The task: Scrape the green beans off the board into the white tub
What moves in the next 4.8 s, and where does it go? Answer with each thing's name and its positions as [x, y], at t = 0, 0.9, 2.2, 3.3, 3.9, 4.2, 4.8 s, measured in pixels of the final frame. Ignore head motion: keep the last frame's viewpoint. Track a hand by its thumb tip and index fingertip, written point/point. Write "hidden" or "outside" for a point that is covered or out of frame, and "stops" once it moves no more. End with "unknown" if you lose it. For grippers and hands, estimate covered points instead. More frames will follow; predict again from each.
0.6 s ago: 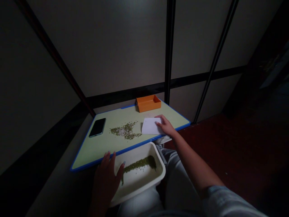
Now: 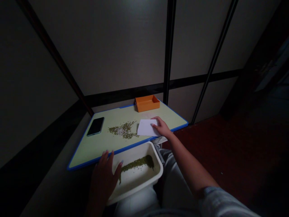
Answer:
white plastic scraper: [148, 127] [150, 128] [150, 128] [151, 125] [152, 124] [150, 125] [152, 121]
right hand: [151, 125]/[152, 121] [153, 125]/[153, 120] [154, 124]/[154, 120] [155, 122]/[156, 118] [156, 122]/[157, 117] [154, 124]/[154, 118] [156, 120]/[158, 115]

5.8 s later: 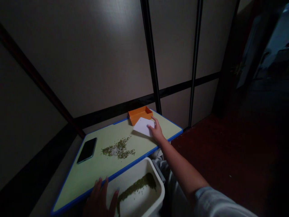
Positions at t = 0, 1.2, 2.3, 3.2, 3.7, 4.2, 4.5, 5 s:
white plastic scraper: [144, 127] [145, 142] [142, 146] [141, 147] stops
right hand: [147, 125]/[149, 118] [147, 139]/[146, 133] [145, 143]/[144, 137] [143, 145]/[142, 139] [143, 145]/[141, 139] stops

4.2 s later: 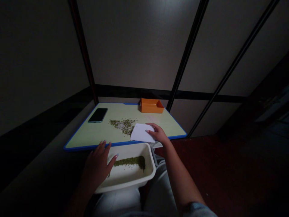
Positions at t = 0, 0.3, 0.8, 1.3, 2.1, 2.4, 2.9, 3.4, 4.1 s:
white plastic scraper: [143, 133] [143, 133] [143, 133] [144, 133] [150, 125] [149, 126] [148, 128] stops
right hand: [146, 131]/[145, 126] [146, 131]/[146, 126] [146, 131]/[146, 126] [147, 132]/[147, 126] [155, 123]/[156, 120] [153, 125]/[154, 120] [152, 126]/[153, 122] stops

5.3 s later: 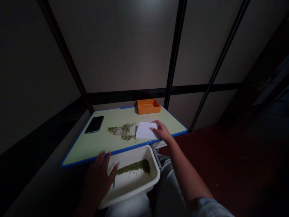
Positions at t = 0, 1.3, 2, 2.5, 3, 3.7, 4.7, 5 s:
white plastic scraper: [147, 130] [147, 131] [147, 131] [146, 131] [145, 132] [144, 132] [143, 135] [143, 136]
right hand: [151, 129]/[151, 124] [150, 129]/[151, 124] [150, 129]/[151, 124] [150, 130]/[150, 125] [149, 130]/[150, 125] [148, 132]/[148, 126] [146, 134]/[146, 128] [146, 135]/[146, 129]

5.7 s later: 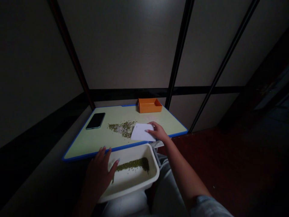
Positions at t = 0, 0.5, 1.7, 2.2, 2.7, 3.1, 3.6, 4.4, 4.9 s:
white plastic scraper: [143, 132] [135, 134] [138, 132] [149, 126] [147, 129] [150, 126] [149, 128] [149, 129] [152, 122]
right hand: [146, 131]/[147, 126] [139, 132]/[140, 127] [141, 131]/[143, 125] [152, 124]/[154, 120] [150, 129]/[151, 123] [154, 125]/[155, 121] [151, 126]/[153, 122] [152, 127]/[153, 123] [156, 123]/[158, 120]

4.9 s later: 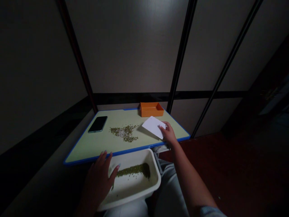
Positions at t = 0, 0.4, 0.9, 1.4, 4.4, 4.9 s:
white plastic scraper: [154, 127] [150, 133] [150, 132] [153, 128] [165, 119] [162, 120]
right hand: [157, 127]/[160, 124] [154, 131]/[156, 127] [154, 131]/[155, 126] [157, 127]/[161, 125] [169, 120]/[169, 123] [166, 120]/[167, 123]

